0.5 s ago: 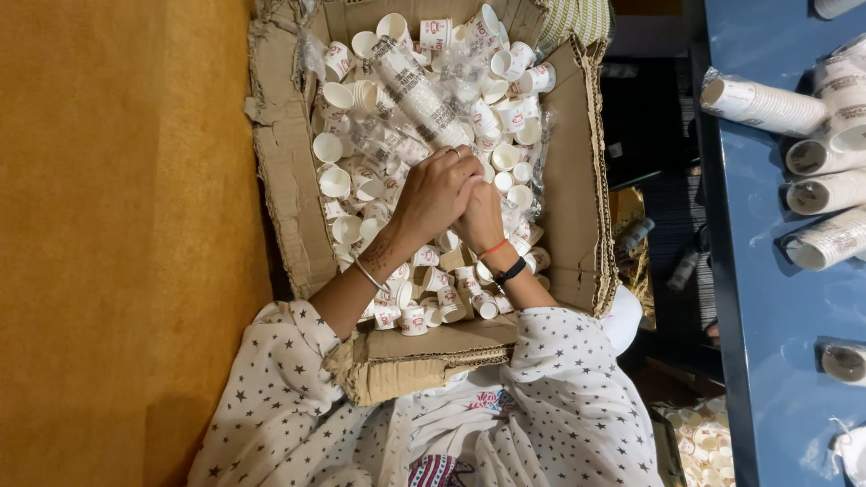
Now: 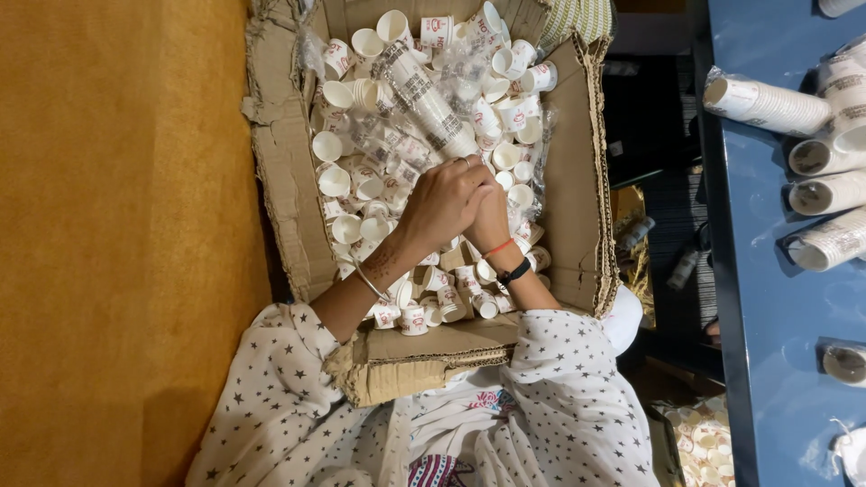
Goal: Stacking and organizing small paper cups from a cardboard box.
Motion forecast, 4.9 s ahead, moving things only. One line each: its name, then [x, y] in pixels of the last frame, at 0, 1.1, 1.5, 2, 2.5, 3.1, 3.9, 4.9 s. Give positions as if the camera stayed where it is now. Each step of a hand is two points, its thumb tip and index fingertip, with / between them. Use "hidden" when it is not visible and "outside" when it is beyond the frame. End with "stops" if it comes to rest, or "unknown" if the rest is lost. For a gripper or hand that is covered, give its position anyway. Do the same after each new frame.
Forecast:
tall stack of paper cups in plastic sleeve: [429, 104] [454, 209] [476, 200] [484, 183] [555, 237] outside hidden hidden
crumpled clear plastic sleeves: [399, 139] [399, 139] [399, 139] [399, 139] [399, 139] [399, 139] [453, 147] [450, 112]
left hand: [487, 186]/[481, 186] [477, 189]/[460, 168] [473, 161]/[457, 169] [463, 158]/[444, 168] [493, 186]/[500, 206] [475, 152]/[486, 154] [457, 190]/[454, 177] [391, 124]/[398, 101]
right hand: [450, 192]/[461, 181] [474, 162]/[470, 159] [536, 286]/[534, 285] outside [517, 243]/[553, 208] outside [489, 161]/[487, 133] [433, 181]/[438, 144]

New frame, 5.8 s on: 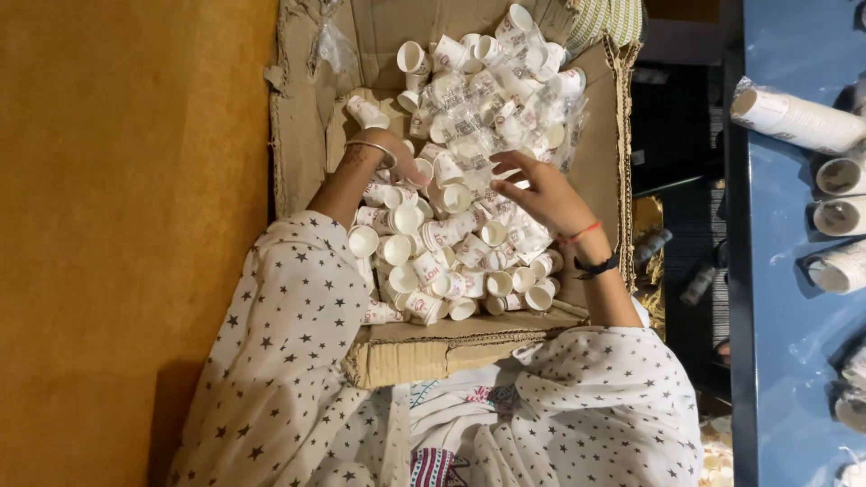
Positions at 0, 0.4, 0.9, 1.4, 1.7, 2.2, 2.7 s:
short stack of paper cups: hidden hidden hidden hidden [441, 200] [462, 156] [450, 159]
heap of loose white paper cups: [433, 237] [419, 227] [426, 232] [434, 242] stops
left hand: [423, 186]/[409, 183] [548, 365]/[548, 322] [525, 299]/[532, 315] [382, 176]/[381, 171] [404, 183]/[398, 168] [454, 180]/[448, 143] [454, 178]/[451, 138]
right hand: [492, 185]/[490, 161] [554, 109]/[548, 84] [459, 133]/[452, 112] [436, 201]/[438, 183] [453, 213]/[451, 182] [493, 162]/[486, 136] [460, 159]/[462, 150]

